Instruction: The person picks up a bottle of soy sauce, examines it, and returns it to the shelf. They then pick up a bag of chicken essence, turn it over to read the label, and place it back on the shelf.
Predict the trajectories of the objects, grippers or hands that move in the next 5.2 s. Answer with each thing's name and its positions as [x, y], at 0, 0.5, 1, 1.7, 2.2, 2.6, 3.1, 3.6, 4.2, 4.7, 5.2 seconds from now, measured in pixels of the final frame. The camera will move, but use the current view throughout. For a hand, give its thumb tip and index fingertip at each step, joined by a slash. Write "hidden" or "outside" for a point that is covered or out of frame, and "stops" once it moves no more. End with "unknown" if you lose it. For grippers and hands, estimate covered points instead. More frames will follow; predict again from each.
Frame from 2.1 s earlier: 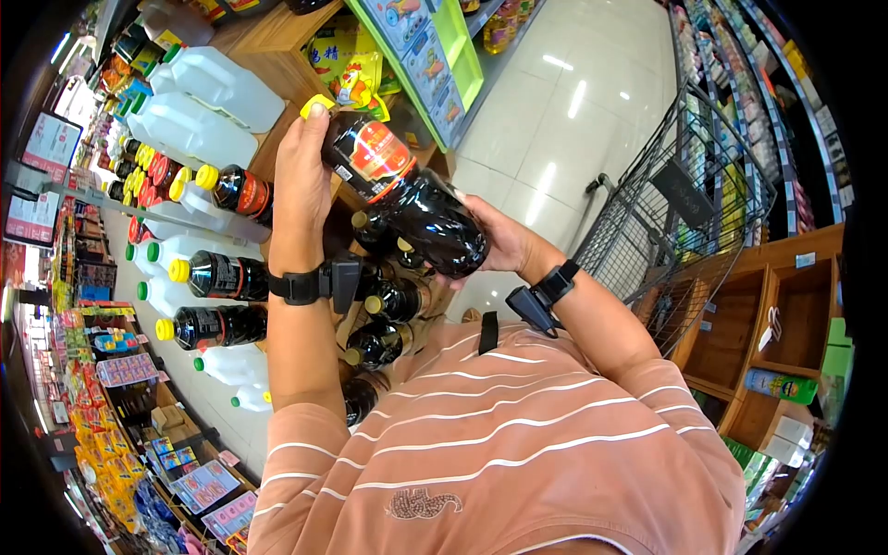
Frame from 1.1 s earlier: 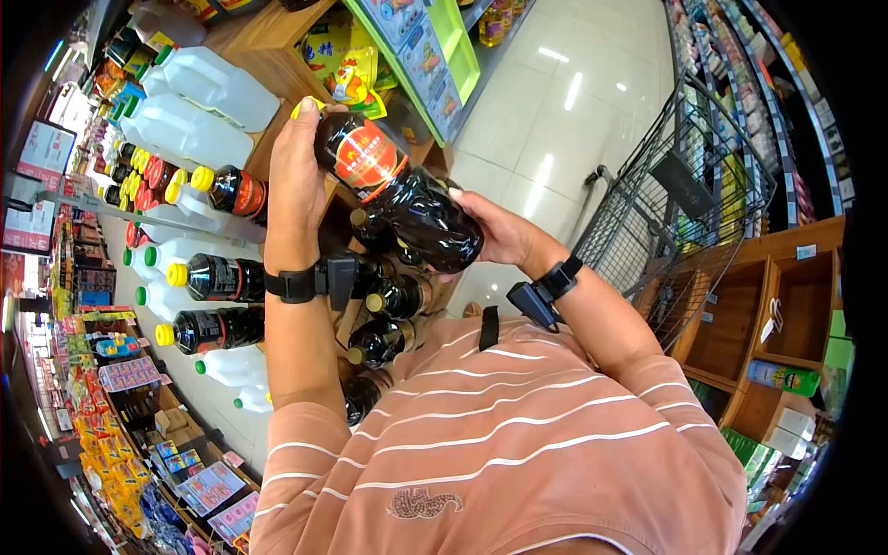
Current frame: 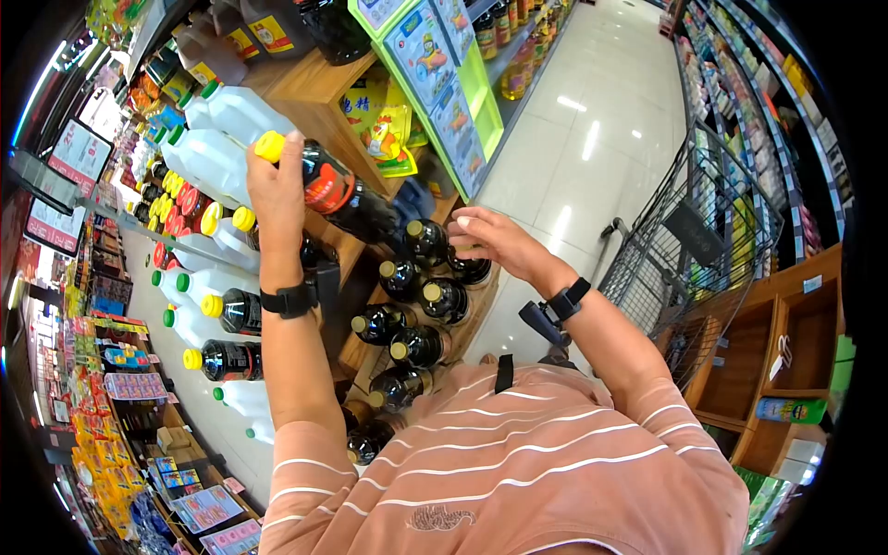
dark soy sauce bottle with yellow cap and red label: [343, 197] [323, 192] stops
yellow chicken essence bag with white spout: [391, 139] [391, 139] [391, 139] [387, 131] [379, 141] [401, 145] [481, 180] [479, 234] [453, 233] [456, 207] [459, 201]
left hand: [296, 134]/[284, 141] [295, 139]/[277, 144] [303, 145]/[287, 148] [305, 151]/[287, 154] [306, 150]/[287, 153] [304, 147]/[285, 153] [322, 161]/[288, 154] [444, 243]/[451, 226] [425, 244]/[426, 232] [435, 244]/[428, 218] [439, 243]/[428, 216]
right hand: [464, 217]/[454, 216] [442, 183]/[439, 185] [408, 143]/[416, 137] [391, 130]/[396, 128] [385, 137]/[388, 134] [415, 138]/[424, 141] [525, 160]/[507, 156] [526, 196]/[506, 190] [494, 257]/[480, 239] [505, 257]/[495, 217] [506, 258]/[498, 217]

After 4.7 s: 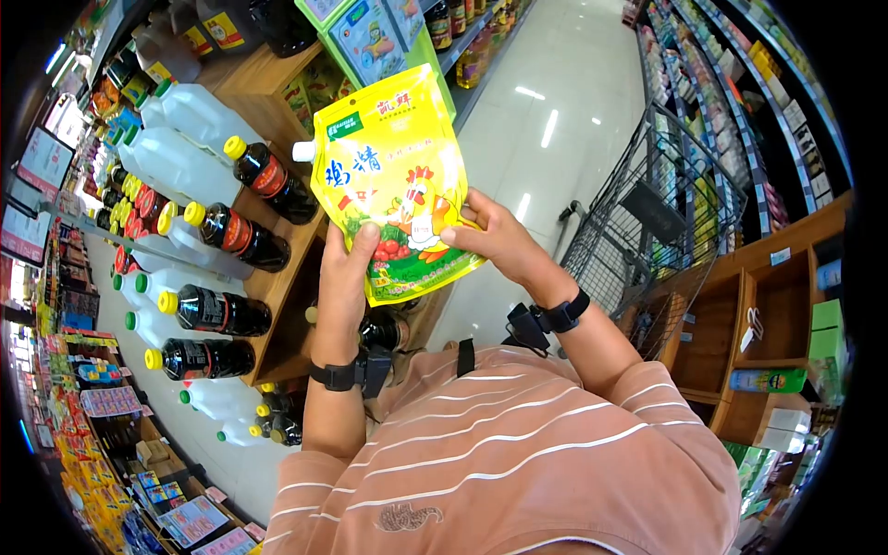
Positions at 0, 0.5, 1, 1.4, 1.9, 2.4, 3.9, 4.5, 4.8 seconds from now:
yellow chicken essence bag with white spout: [394, 186] [396, 180] [382, 174] [339, 206] [328, 205] stops
left hand: [372, 222]/[367, 199] [375, 221]/[367, 197] [354, 213]/[358, 194] [343, 218]/[388, 197] [335, 214]/[392, 203] [323, 236]/[375, 213] [323, 207]/[373, 182] [321, 212]/[381, 187] [323, 214]/[383, 192]
right hand: [444, 232]/[435, 195] [445, 233]/[437, 195] [426, 245]/[431, 194] [392, 332]/[367, 280] [403, 330]/[372, 301] [423, 275]/[409, 266] [411, 282]/[392, 255] [415, 284]/[398, 260] [416, 292]/[394, 269]

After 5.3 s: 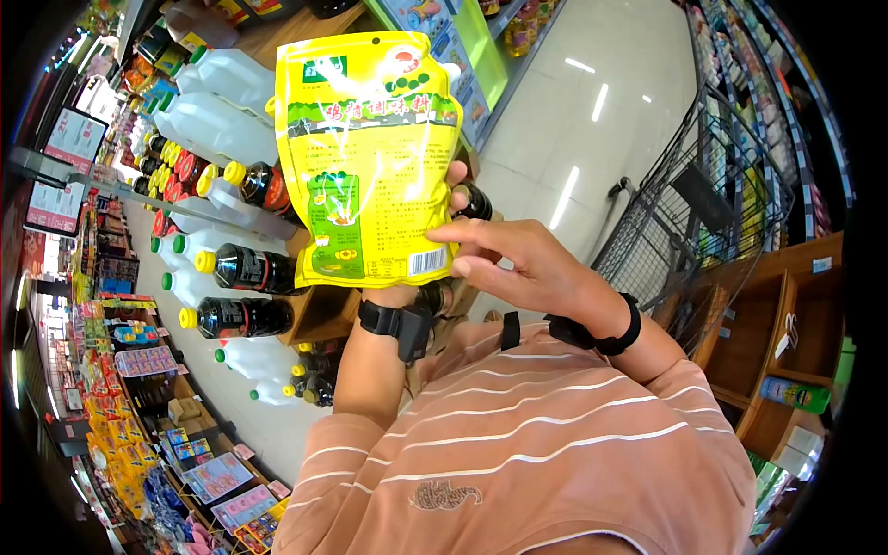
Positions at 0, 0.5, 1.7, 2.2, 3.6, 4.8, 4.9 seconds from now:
yellow chicken essence bag with white spout: [369, 162] [369, 162] [413, 174] [542, 203] [644, 214] [617, 231] [618, 228]
left hand: [362, 178]/[431, 150] [362, 179]/[425, 147] [400, 186]/[473, 149] [553, 224]/[586, 189] [601, 228]/[570, 197] [584, 221]/[577, 216] [597, 230]/[586, 228]
right hand: [465, 268]/[437, 235] [463, 269]/[432, 227] [546, 262]/[531, 219] [649, 283]/[632, 247] [671, 262]/[649, 228] [652, 226]/[628, 227] [655, 224]/[627, 221]

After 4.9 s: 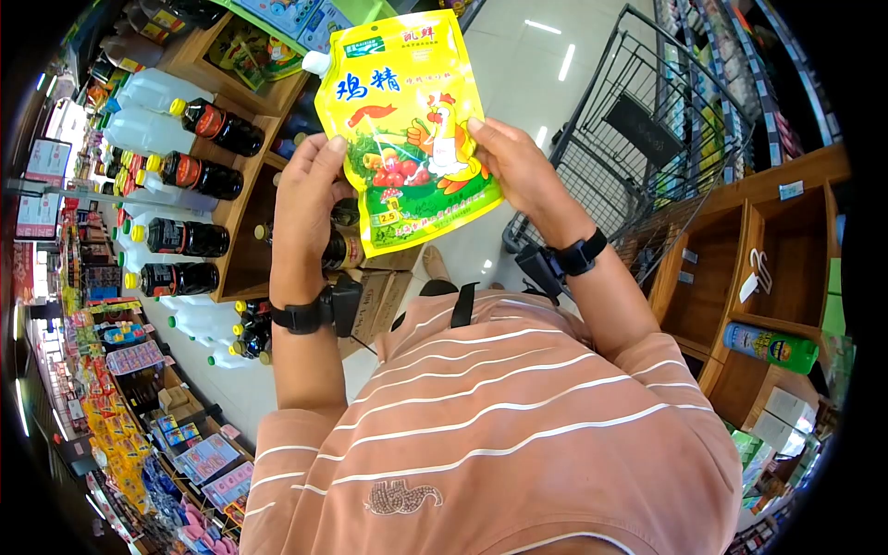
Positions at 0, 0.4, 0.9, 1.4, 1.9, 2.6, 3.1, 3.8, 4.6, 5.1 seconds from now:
yellow chicken essence bag with white spout: [405, 133] [412, 131] [407, 124] [408, 126] [408, 128] [405, 133] [430, 130] [356, 126] stops
left hand: [338, 135]/[350, 139] [357, 166]/[358, 182] [339, 163]/[347, 175] [339, 165]/[348, 174] [339, 166]/[347, 179] [334, 175]/[345, 183] [379, 170]/[348, 149] [364, 162]/[424, 149] [352, 157]/[427, 141] [348, 157]/[426, 134]
right hand: [471, 123]/[448, 130] [472, 113]/[448, 122] [471, 114]/[446, 125] [469, 115]/[444, 123] [469, 119]/[444, 127] [463, 126]/[437, 131] [487, 133]/[463, 143] [406, 249]/[373, 219] outside/[372, 499] outside/[379, 522]

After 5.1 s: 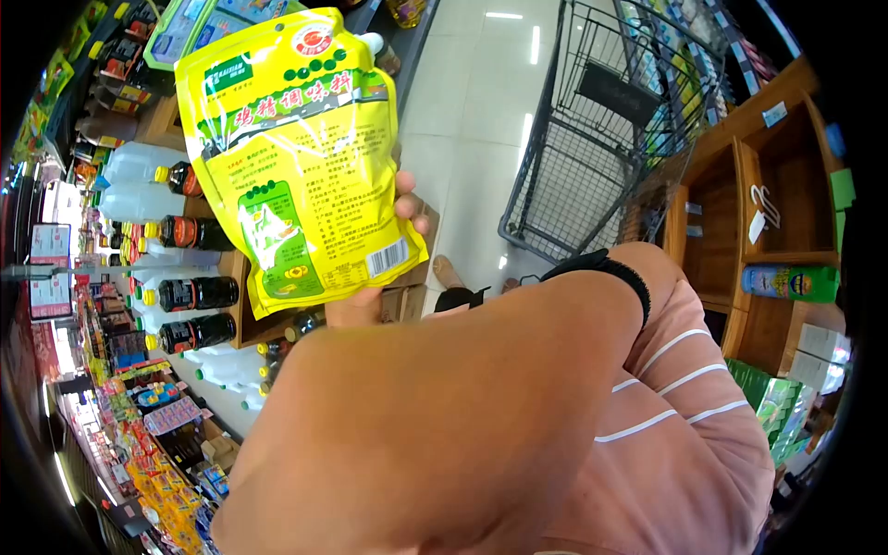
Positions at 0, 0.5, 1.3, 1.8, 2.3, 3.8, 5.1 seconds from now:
yellow chicken essence bag with white spout: [302, 165] [286, 168] [283, 176] [284, 185] [284, 188] [321, 173] [415, 150]
left hand: [306, 194]/[374, 155] [312, 194]/[367, 166] [310, 217]/[347, 176] [308, 226]/[344, 182] [317, 244]/[335, 179] [333, 221]/[357, 183] [352, 200]/[368, 187]
right hand: outside/[336, 519] [377, 307]/[374, 300] [378, 285]/[368, 259] [380, 279]/[360, 256] [381, 279]/[361, 256] [397, 258]/[390, 220] [458, 165]/[418, 157]

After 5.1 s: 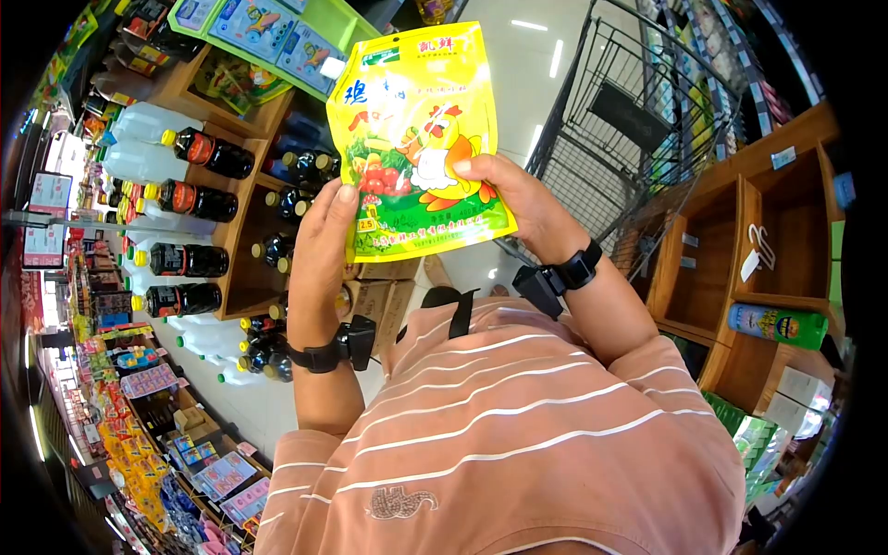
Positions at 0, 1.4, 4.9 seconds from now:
left hand: [351, 185]/[369, 175] [358, 191]/[345, 168] unknown
right hand: [459, 164]/[421, 152] [458, 161]/[417, 149] [226, 259]/[197, 232]

